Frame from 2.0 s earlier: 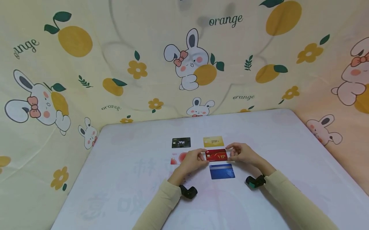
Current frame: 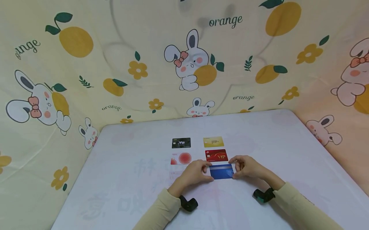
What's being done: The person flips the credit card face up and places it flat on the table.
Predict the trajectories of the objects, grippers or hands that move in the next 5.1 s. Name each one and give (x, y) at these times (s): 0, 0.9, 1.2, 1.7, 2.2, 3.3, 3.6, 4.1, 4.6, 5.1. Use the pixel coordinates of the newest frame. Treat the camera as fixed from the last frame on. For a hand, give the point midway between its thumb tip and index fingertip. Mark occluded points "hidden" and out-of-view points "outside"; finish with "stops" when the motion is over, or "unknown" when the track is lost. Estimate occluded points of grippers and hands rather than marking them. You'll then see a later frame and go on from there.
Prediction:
right hand: (234, 170) (234, 171) (234, 171) (234, 171) (234, 170) (234, 166) (233, 165) (232, 163) (230, 161) (226, 162)

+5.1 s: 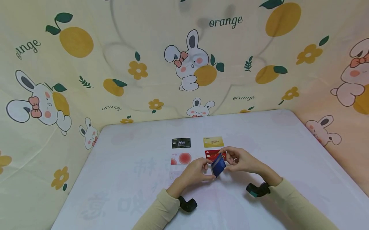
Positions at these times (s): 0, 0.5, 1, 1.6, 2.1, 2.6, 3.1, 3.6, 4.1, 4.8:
left hand: (218, 171) (219, 166) (222, 164) (222, 164) (220, 162) (218, 161) stops
right hand: (226, 162) (224, 163) (223, 163) (222, 163) (223, 163) (221, 165) (220, 169) stops

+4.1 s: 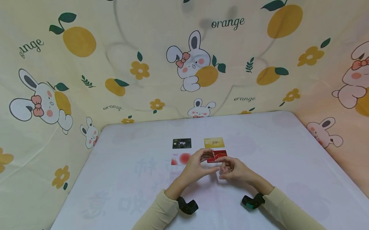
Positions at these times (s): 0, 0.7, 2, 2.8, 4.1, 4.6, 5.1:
blue VIP credit card: (217, 164) (217, 165) (219, 166) (220, 168) (221, 172) stops
left hand: (220, 159) (218, 159) (216, 165) (215, 168) (215, 174) stops
right hand: (220, 170) (222, 170) (231, 170) (233, 169) (234, 172) stops

